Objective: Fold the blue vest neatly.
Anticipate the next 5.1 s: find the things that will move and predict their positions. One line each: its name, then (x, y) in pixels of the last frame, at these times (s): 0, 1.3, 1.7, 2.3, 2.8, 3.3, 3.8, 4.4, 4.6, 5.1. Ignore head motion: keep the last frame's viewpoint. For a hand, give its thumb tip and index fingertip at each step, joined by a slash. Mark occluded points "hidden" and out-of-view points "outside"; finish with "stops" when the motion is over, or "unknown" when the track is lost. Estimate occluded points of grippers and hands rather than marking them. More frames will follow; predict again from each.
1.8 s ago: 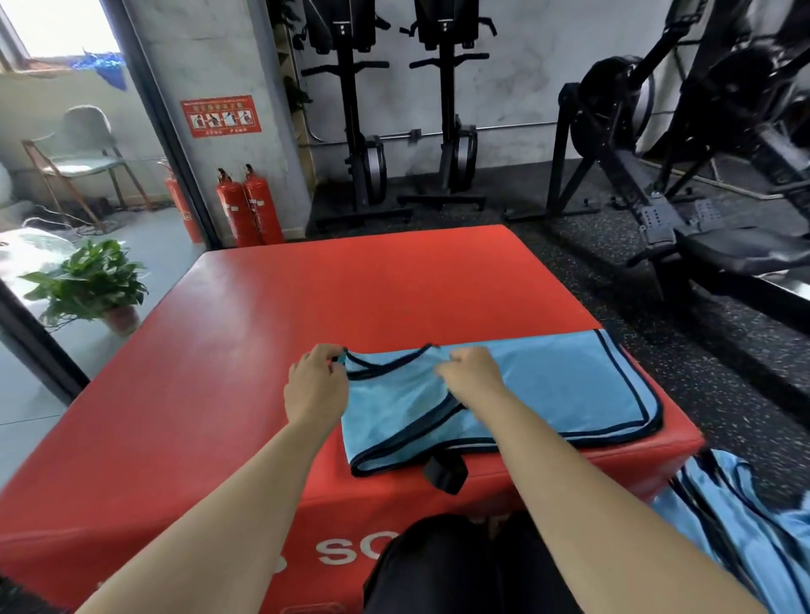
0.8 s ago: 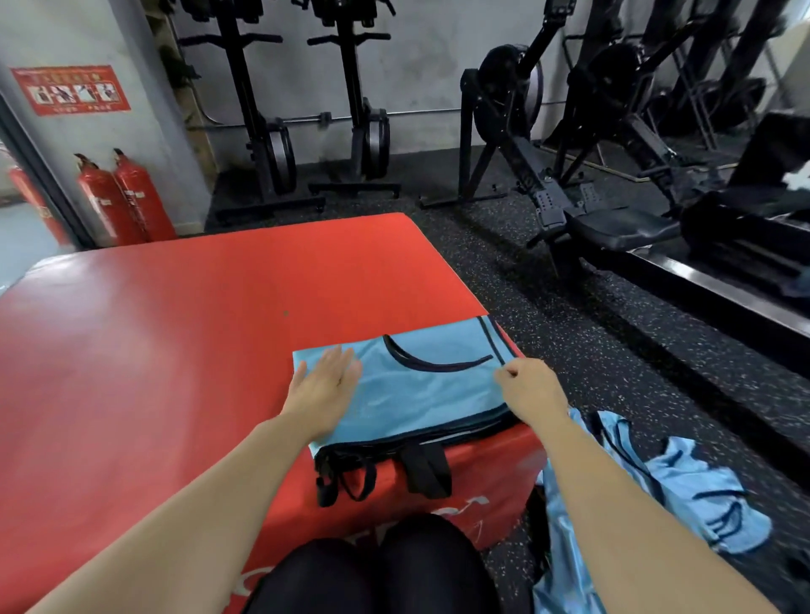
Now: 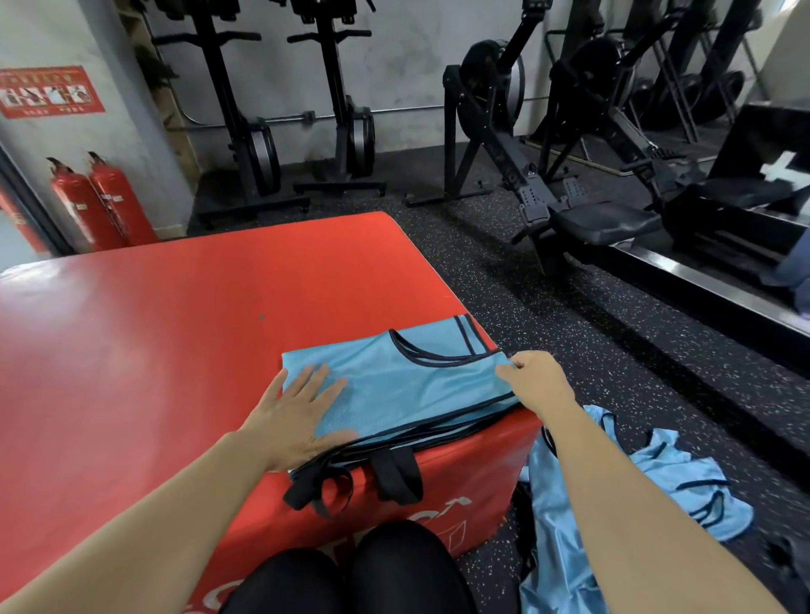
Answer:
light blue vest with black trim: (395, 390) (385, 395) (379, 395) (396, 400) (397, 390) (395, 392) (407, 397) (389, 388) (355, 397) (352, 398)
left hand: (353, 432)/(347, 370) (306, 410)/(331, 378) (336, 505)/(326, 461) (372, 395)/(379, 369) (436, 457)/(421, 363) (451, 389)/(420, 355) (446, 332)/(451, 308) (413, 302)/(416, 302) (361, 328)/(364, 324) (362, 331)/(356, 342)
right hand: (505, 369)/(527, 374) (402, 402)/(401, 370) (387, 425)/(377, 408) (495, 379)/(503, 363) (486, 385)/(518, 383) (498, 388)/(510, 378) (490, 384)/(506, 379) (475, 351)/(492, 350) (409, 363)/(414, 363) (395, 401)/(394, 389)

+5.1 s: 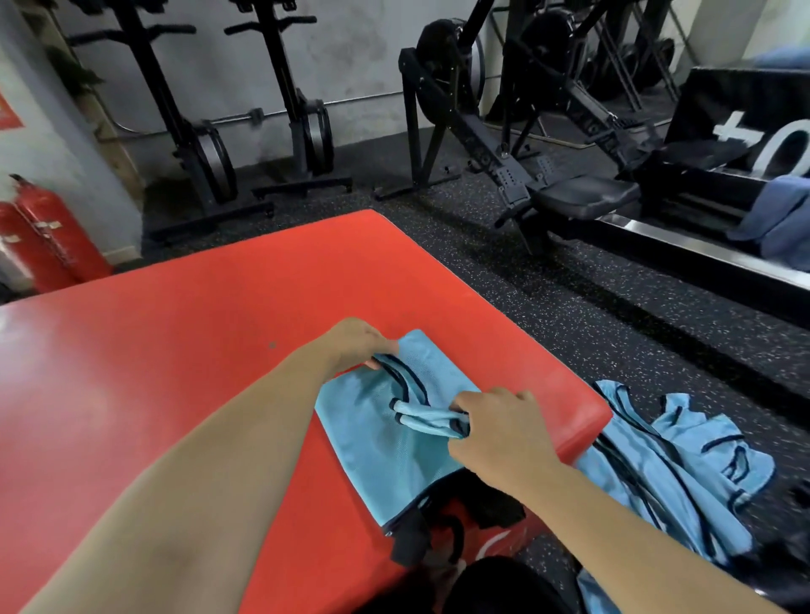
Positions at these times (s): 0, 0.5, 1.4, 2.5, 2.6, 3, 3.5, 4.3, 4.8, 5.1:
light blue vest with black trim: (408, 428) (379, 427) (382, 438) (385, 440) (392, 439) (398, 437) (373, 395) (393, 449) (398, 448) (404, 458)
left hand: (395, 347)/(392, 360) (334, 374)/(348, 368) (420, 456)/(386, 394) (409, 502)/(354, 404) (391, 441)/(352, 397) (325, 409)/(297, 408) (326, 345)/(320, 338) (317, 404)/(337, 399) (378, 458)/(352, 411) (382, 466)/(346, 416)
right hand: (460, 424)/(454, 410) (429, 484)/(416, 467) (415, 476)/(405, 425) (373, 428)/(375, 375) (379, 401)/(382, 375) (385, 377)/(388, 366) (386, 334)/(374, 320) (460, 402)/(447, 416) (433, 446)/(401, 432) (446, 451)/(411, 442)

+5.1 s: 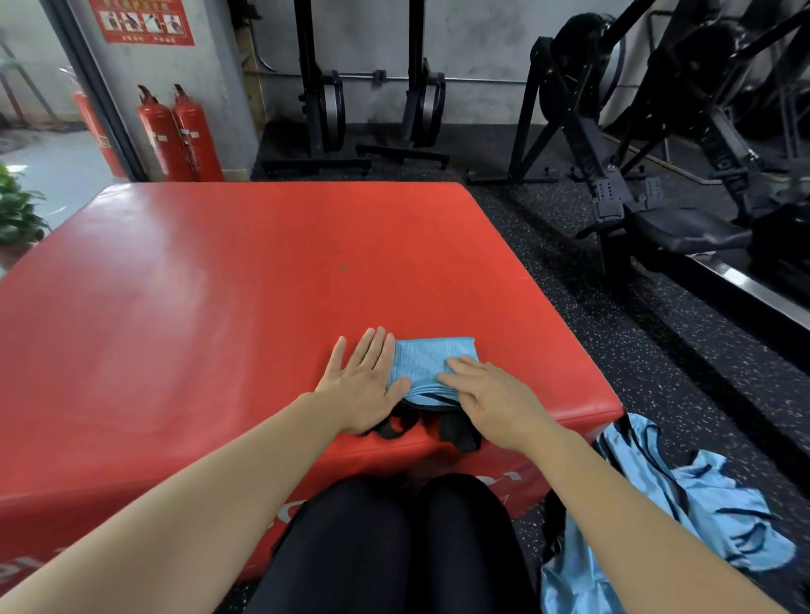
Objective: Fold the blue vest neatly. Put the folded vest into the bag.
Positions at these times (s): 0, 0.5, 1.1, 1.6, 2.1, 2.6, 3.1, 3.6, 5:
light blue vest with black trim: (425, 375) (418, 377) (439, 340) stops
left hand: (406, 377)/(388, 334) (419, 394)/(390, 341) (452, 349)/(419, 302) (447, 350)/(428, 314) (480, 374)/(478, 331) (668, 490)/(686, 435) outside outside outside
right hand: (461, 384)/(434, 370) (424, 389)/(420, 351) (459, 335)/(446, 307) (462, 343)/(459, 322) (499, 359)/(502, 334) (695, 490)/(716, 452) outside outside outside

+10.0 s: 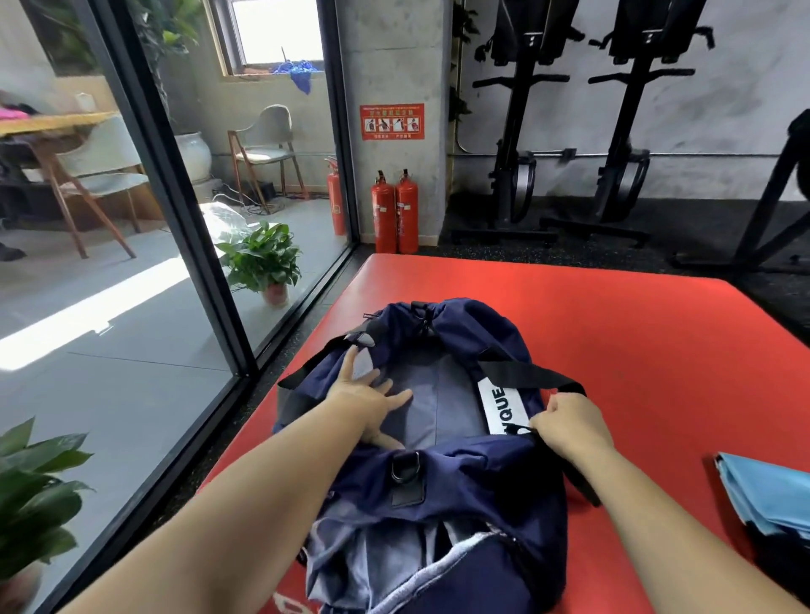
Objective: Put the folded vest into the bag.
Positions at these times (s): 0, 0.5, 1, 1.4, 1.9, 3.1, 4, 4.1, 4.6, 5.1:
light blue vest with black trim: (775, 506) (775, 506) (775, 506) (775, 506) (775, 506) (775, 506) (775, 506) (775, 506) (761, 496) (737, 499)
navy duffel bag: (433, 446) (421, 450) (438, 447) (400, 435) (393, 433) (395, 426) (387, 414) stops
left hand: (404, 445)/(410, 385) (367, 339)/(359, 313) (381, 393)/(356, 385) (323, 364)/(318, 361) (374, 380)/(334, 309) (360, 359)/(353, 287) (446, 388)/(449, 343) (487, 397)/(486, 349) (789, 484)/(723, 470) (772, 518)/(741, 506)
right hand: (542, 420)/(551, 424) (464, 392)/(461, 383) (480, 430)/(504, 383) (463, 416)/(476, 382) (433, 395)/(434, 364) (440, 377)/(440, 362) (554, 415)/(553, 399) (586, 438)/(584, 417) outside outside

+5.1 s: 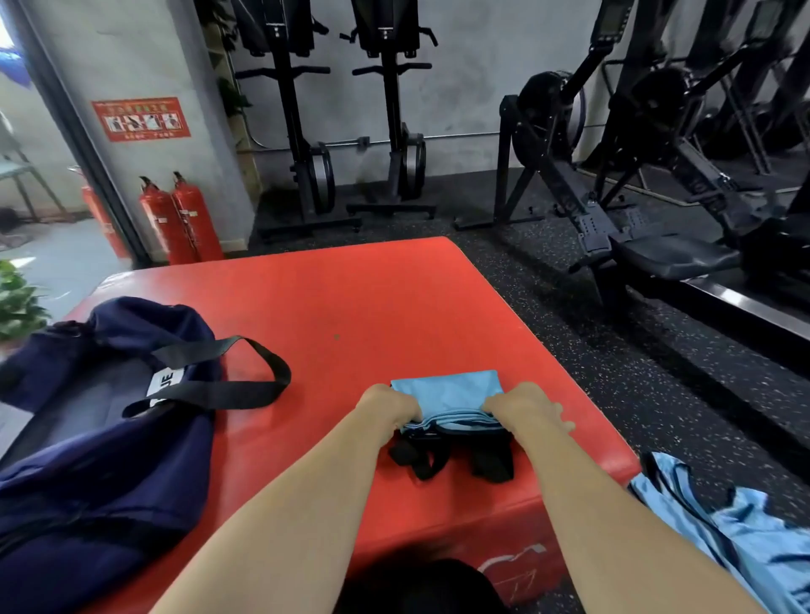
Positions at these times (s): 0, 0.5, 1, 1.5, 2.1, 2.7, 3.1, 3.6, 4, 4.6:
light blue vest with black trim: (448, 405) (416, 359) (171, 309) (177, 385) (204, 390) (189, 384) (176, 389) (175, 386) (178, 385) (188, 386)
navy duffel bag: (95, 437) (95, 437) (95, 437) (95, 437) (69, 439) (78, 432) (99, 435) (96, 428) (108, 428) (108, 428)
left hand: (415, 415)/(401, 414) (324, 395)/(317, 401) outside (13, 388)/(0, 391) (96, 361)/(77, 346) (101, 386)/(106, 343) (30, 358)/(7, 349) outside/(2, 331) (56, 382)/(59, 347) (77, 379)/(75, 350)
right hand: (495, 405)/(507, 402) (410, 402)/(440, 409) (93, 326)/(135, 325) (125, 362)/(128, 366) (138, 348)/(132, 315) (144, 323)/(148, 299) (125, 385)/(153, 380) (103, 383)/(118, 365) (106, 384)/(118, 362) (113, 381)/(125, 351)

